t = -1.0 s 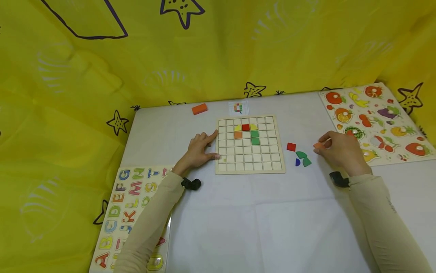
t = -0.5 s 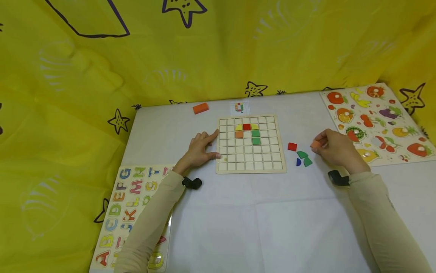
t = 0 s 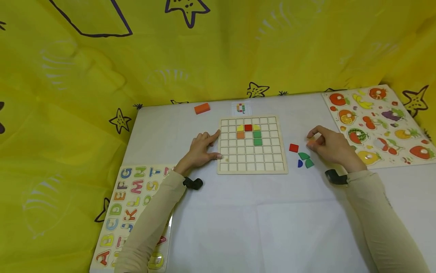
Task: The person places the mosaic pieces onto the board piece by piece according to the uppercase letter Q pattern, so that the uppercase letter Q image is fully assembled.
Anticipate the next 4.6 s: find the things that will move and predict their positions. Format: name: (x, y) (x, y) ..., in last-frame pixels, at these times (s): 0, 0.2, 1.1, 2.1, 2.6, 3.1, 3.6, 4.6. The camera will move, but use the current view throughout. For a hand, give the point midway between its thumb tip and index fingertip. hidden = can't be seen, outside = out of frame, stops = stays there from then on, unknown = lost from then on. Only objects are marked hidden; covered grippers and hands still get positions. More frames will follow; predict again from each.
orange square tile: (311, 143) (301, 144) (261, 139) (243, 142) stops
right hand: (311, 142) (302, 143) (265, 140) (246, 143) (245, 143) (248, 143) (283, 147) (302, 152)

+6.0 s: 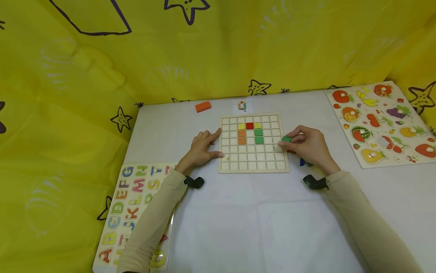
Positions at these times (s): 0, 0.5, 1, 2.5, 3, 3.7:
green quarter-circle tile: (287, 140) (268, 140) (256, 139) (242, 148) stops
right hand: (287, 142) (269, 139) (257, 142) (247, 150) (264, 147) (296, 150)

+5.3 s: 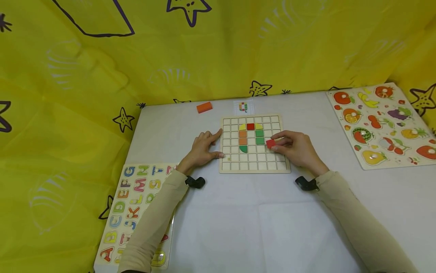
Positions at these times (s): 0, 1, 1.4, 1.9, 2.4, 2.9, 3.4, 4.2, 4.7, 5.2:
red square tile: (270, 143) (252, 149) stops
green quarter-circle tile: (312, 163) (312, 163) (312, 163) hidden hidden hidden (312, 163) (301, 148) (294, 144) (280, 144)
right hand: (275, 145) (258, 151) (258, 151) (274, 148) (300, 154) (311, 161) (314, 167) (305, 148) (295, 144) (284, 144)

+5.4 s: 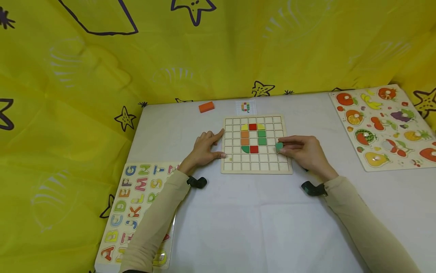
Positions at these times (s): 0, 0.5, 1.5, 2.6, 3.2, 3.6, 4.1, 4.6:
green quarter-circle tile: (279, 146) (268, 147) (262, 149) stops
blue semicircle tile: hidden hidden hidden (305, 165) (298, 161) (293, 158) (273, 156) (265, 158)
right hand: (283, 146) (272, 147) (267, 149) (306, 168) (306, 164) (298, 160) (277, 159) (270, 160)

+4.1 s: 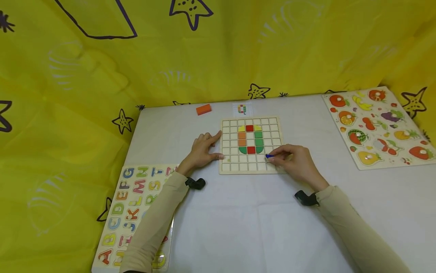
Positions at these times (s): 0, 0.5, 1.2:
blue semicircle tile: (270, 156) (262, 158) (261, 159)
left hand: (226, 144) (226, 143) (218, 137)
right hand: (274, 158) (267, 160) (297, 135)

